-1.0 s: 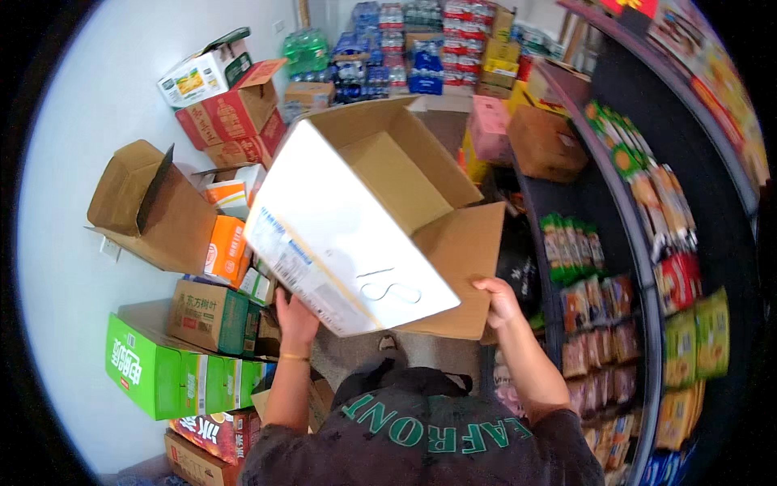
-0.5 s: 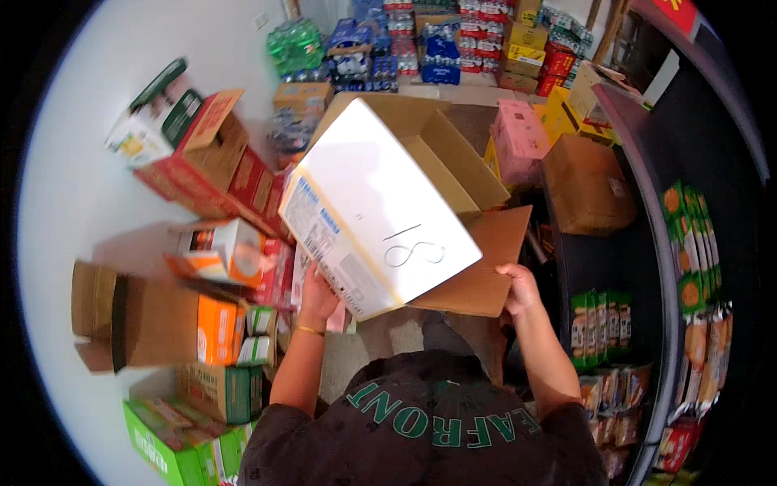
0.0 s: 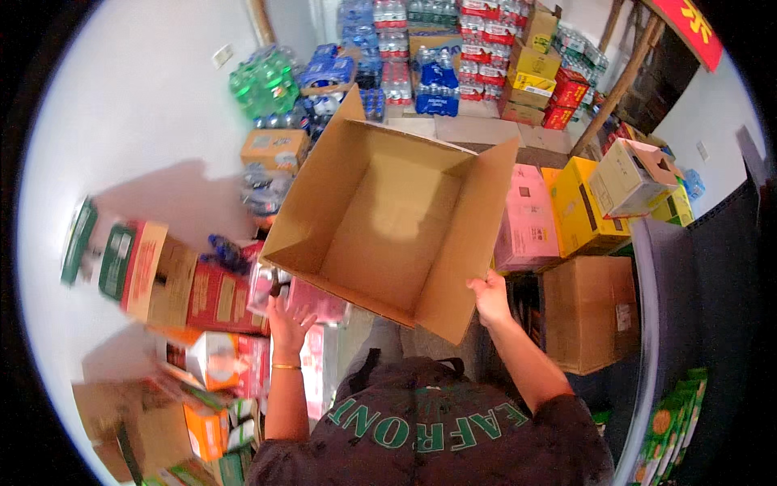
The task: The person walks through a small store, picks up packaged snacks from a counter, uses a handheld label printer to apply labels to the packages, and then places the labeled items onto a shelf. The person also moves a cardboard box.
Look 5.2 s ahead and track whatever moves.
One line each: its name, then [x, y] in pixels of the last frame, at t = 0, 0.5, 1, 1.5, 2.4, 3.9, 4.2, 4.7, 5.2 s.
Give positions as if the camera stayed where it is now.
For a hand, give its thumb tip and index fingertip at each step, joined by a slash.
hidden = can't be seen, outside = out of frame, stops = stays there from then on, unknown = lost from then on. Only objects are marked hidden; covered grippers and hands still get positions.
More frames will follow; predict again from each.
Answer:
open cardboard box marked 18: [388, 219] [428, 103] [494, 81] [538, 72] [615, 110] [667, 105] [667, 94] [663, 87] [650, 83]
left hand: [269, 296]/[282, 291] [344, 98]/[354, 105] [390, 74]/[394, 87] [465, 65]/[464, 73] [549, 89]/[546, 94] [616, 89]/[615, 87] [615, 87]/[611, 87] [601, 119]/[603, 122] [618, 98]/[624, 103]
right hand: [468, 280]/[465, 267] [488, 111]/[487, 112] [518, 75]/[512, 77] [570, 80]/[566, 82] [639, 129]/[636, 129] [687, 126]/[686, 126] [681, 115]/[680, 114] [677, 109]/[676, 107] [667, 102]/[665, 100]

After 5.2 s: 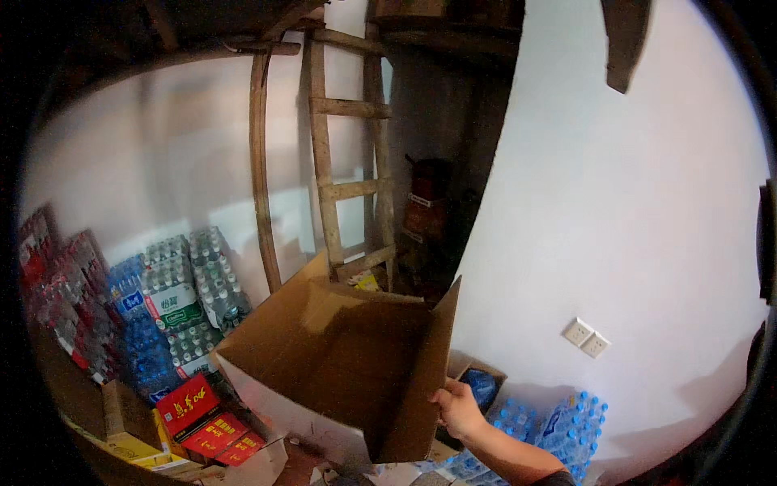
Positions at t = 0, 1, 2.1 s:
open cardboard box marked 18: [340, 364] [372, 229] [405, 186]
left hand: [287, 430]/[313, 424] [290, 265]/[310, 268] [334, 108]/[332, 94]
right hand: [435, 396]/[427, 388] [458, 232]/[456, 230] [461, 189]/[460, 192]

